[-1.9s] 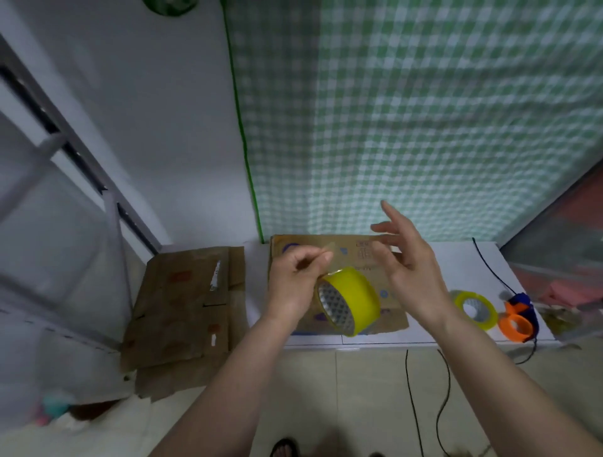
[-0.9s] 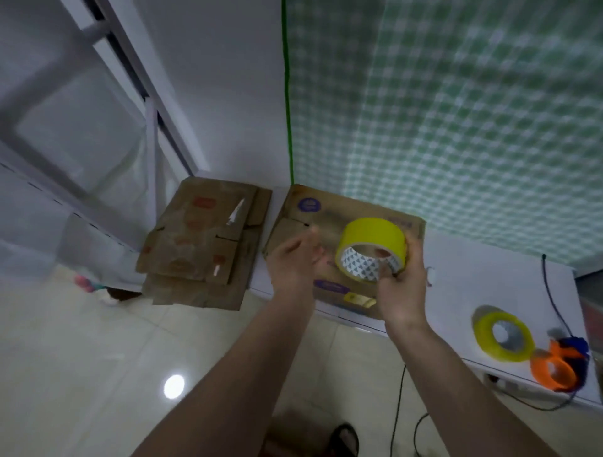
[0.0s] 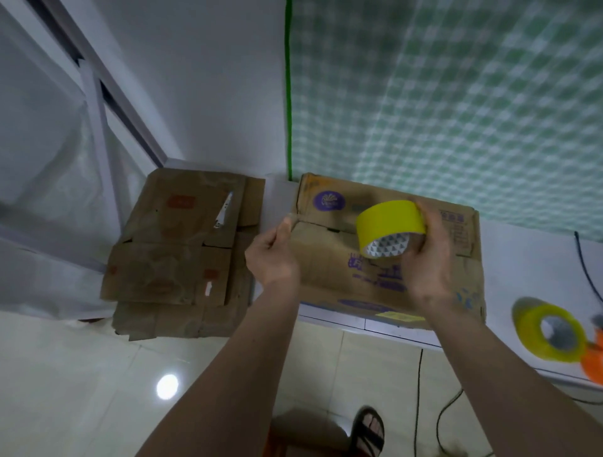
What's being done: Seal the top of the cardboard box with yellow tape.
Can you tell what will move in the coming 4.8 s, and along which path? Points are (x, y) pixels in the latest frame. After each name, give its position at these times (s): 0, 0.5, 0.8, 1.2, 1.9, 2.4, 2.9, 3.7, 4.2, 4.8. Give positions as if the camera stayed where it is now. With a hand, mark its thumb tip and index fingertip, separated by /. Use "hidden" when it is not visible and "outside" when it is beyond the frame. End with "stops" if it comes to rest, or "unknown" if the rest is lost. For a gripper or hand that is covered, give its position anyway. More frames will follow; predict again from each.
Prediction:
small yellow tape roll: (390, 229) (363, 214) (356, 220) (358, 221) (384, 224) (401, 231) (419, 235) (476, 251) (494, 248) (528, 261)
left hand: (287, 221)/(290, 222) (281, 214)/(284, 217) (281, 215)/(290, 230) (293, 220)/(288, 200) (316, 225)/(299, 199) (315, 224)/(299, 199) (331, 231)/(312, 203) stops
right hand: (416, 234)/(411, 197) (394, 227)/(388, 192) (391, 231)/(384, 198) (393, 229)/(386, 197) (414, 228)/(404, 198) (422, 231)/(411, 202) (439, 236)/(439, 224) (495, 255)/(493, 236) (508, 253)/(502, 242) (551, 266)/(547, 243)

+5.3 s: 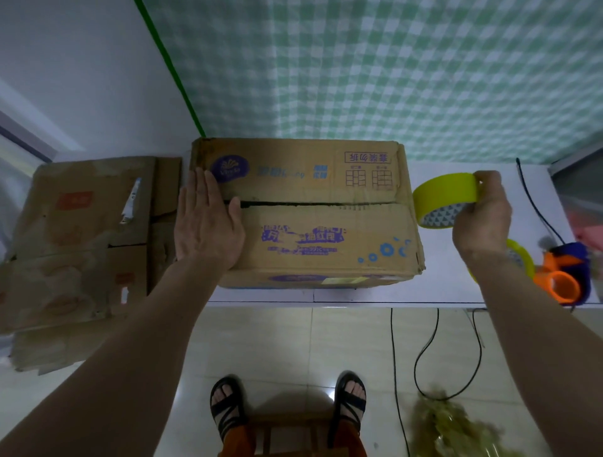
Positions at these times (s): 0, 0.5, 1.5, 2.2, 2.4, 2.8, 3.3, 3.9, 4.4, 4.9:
small yellow tape roll: (447, 200) (445, 205) (449, 221) (461, 229) (461, 229) (461, 229) (461, 229) (461, 229) (457, 226) (459, 231)
small white box cutter: hidden hidden hidden hidden (428, 219) (428, 219) (418, 215) (455, 245) (483, 214) (450, 185)
left hand: (232, 195)/(202, 169) (363, 212)/(322, 172) (423, 222)/(421, 171) (453, 239)/(463, 197) (467, 292)/(479, 258) (437, 300)/(436, 267) (405, 278)/(402, 244) (449, 249)/(436, 245) (447, 227)/(438, 224) (450, 229)/(446, 226)
right hand: (479, 207)/(476, 178) (463, 218)/(464, 190) (448, 238)/(453, 205) (436, 246)/(448, 219) (465, 279)/(476, 260) (499, 295)/(498, 269) (417, 235)/(409, 214) (442, 252)/(450, 244) (470, 222)/(465, 212) (459, 190)/(443, 184)

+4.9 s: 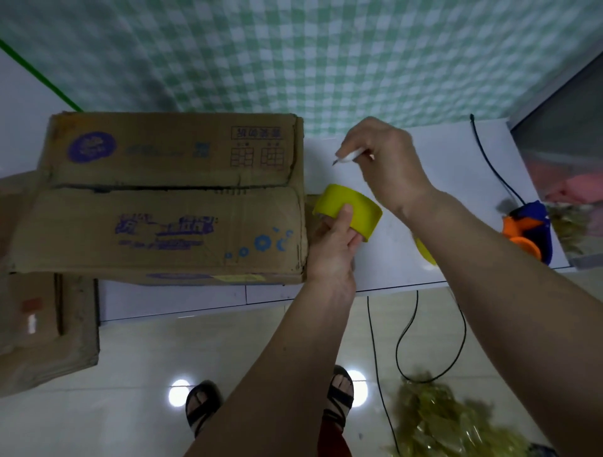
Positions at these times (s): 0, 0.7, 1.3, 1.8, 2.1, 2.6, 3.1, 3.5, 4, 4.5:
small yellow tape roll: (348, 211) (359, 218) stops
cardboard box with purple print: (168, 195) (168, 195) (168, 195) (168, 195) (168, 195) (168, 195) (221, 203) (214, 211) (204, 213) (180, 214)
small white box cutter: (351, 155) (406, 237) (396, 254) stops
left hand: (353, 208)/(351, 205) (369, 244)/(371, 239) (355, 271)/(377, 247) (268, 278)/(231, 195) (270, 274)/(238, 180) (213, 276)/(184, 182) (127, 303)/(60, 203) (121, 304)/(47, 210) (120, 305)/(43, 207) (74, 287)/(59, 207)
right hand: (362, 160)/(341, 156) (413, 246)/(410, 238) (412, 265)/(407, 265) (261, 194)/(278, 159) (285, 193)/(291, 185) (210, 220)/(263, 190) (198, 216)/(257, 188) (154, 248)/(193, 207) (110, 240)/(161, 205) (34, 255)/(54, 216)

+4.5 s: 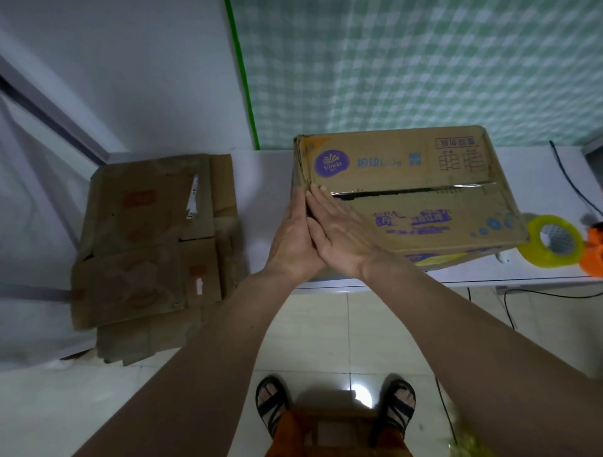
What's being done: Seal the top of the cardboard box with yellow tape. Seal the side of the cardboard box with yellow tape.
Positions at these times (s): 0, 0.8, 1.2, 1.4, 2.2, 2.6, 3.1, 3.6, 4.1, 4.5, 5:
small yellow tape roll: (504, 218) (504, 218) (504, 218) (504, 218) (504, 218) (504, 218) (504, 218) (493, 224) (512, 251) outside hidden
cardboard box with purple print: (403, 196) (403, 194) (403, 194) (405, 192) (408, 182) (509, 155) outside hidden hidden hidden hidden
left hand: (353, 242)/(309, 183) (364, 253)/(311, 178) (370, 254)/(316, 172) (367, 255)/(313, 179) (462, 278)/(424, 214) (334, 273)/(387, 234) (436, 258)/(437, 215) (422, 252)/(434, 214) (454, 272)/(447, 218) (505, 277)/(515, 274) outside
right hand: (309, 217)/(306, 189) (369, 216)/(363, 191) (442, 205)/(448, 180) (470, 188)/(494, 165) (463, 177)/(464, 175) (459, 226)/(459, 237) (469, 249)/(455, 254) (467, 249)/(471, 238) (524, 242)/(511, 232) outside unknown

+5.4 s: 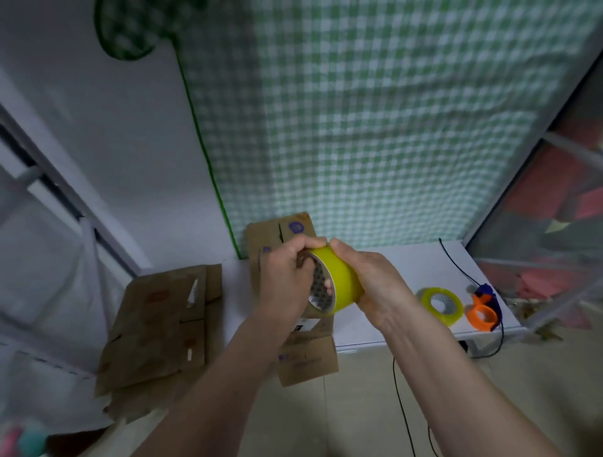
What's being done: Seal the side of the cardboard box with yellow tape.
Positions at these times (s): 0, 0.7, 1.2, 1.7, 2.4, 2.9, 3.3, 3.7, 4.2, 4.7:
small yellow tape roll: (333, 278) (326, 254) (328, 250) (316, 235) (318, 226) (322, 222) (319, 226) (320, 222) (320, 218) (315, 213)
left hand: (305, 263)/(326, 244) (298, 241)/(315, 223) (324, 216)/(329, 230) (303, 207)/(334, 228) (345, 248)/(320, 197) (337, 260)/(316, 191) (337, 265)/(314, 196) (334, 259)/(314, 190) (337, 254)/(311, 184) (334, 238)/(305, 192)
right hand: (328, 241)/(321, 263) (331, 226)/(317, 260) (327, 237)/(315, 243) (331, 241)/(318, 233) (327, 213)/(320, 231) (326, 206)/(313, 222) (325, 218)/(312, 221) (326, 207)/(312, 217) (331, 200)/(313, 218) (332, 206)/(321, 221)

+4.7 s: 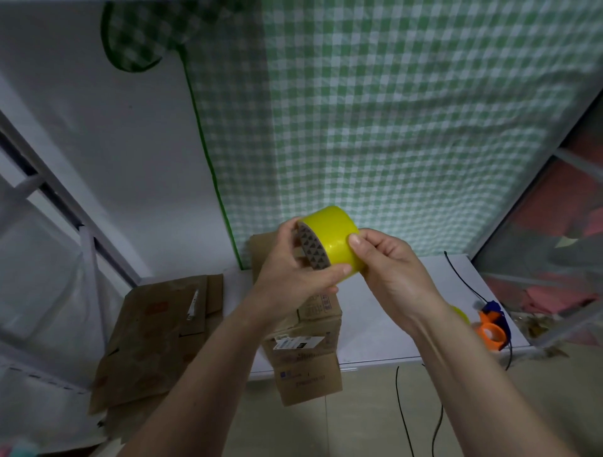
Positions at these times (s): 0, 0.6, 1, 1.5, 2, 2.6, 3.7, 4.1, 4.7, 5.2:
small yellow tape roll: (330, 242) (323, 262) (325, 257) (333, 261) (328, 254) (330, 249) (333, 249) (331, 245) (333, 242) (332, 226)
left hand: (350, 269)/(318, 217) (319, 256)/(318, 239) (326, 237)/(333, 244) (324, 231)/(339, 244) (328, 229)/(325, 219) (336, 224)/(326, 211) (325, 219)/(328, 226) (323, 214)/(328, 227) (313, 208)/(315, 224) (366, 261)/(314, 196)
right hand: (349, 236)/(336, 251) (327, 266)/(338, 268) (336, 256)/(329, 258) (346, 259)/(334, 257) (341, 243)/(331, 260) (353, 245)/(334, 255) (332, 237)/(346, 255) (332, 229)/(340, 248) (344, 230)/(335, 234) (348, 216)/(342, 224)

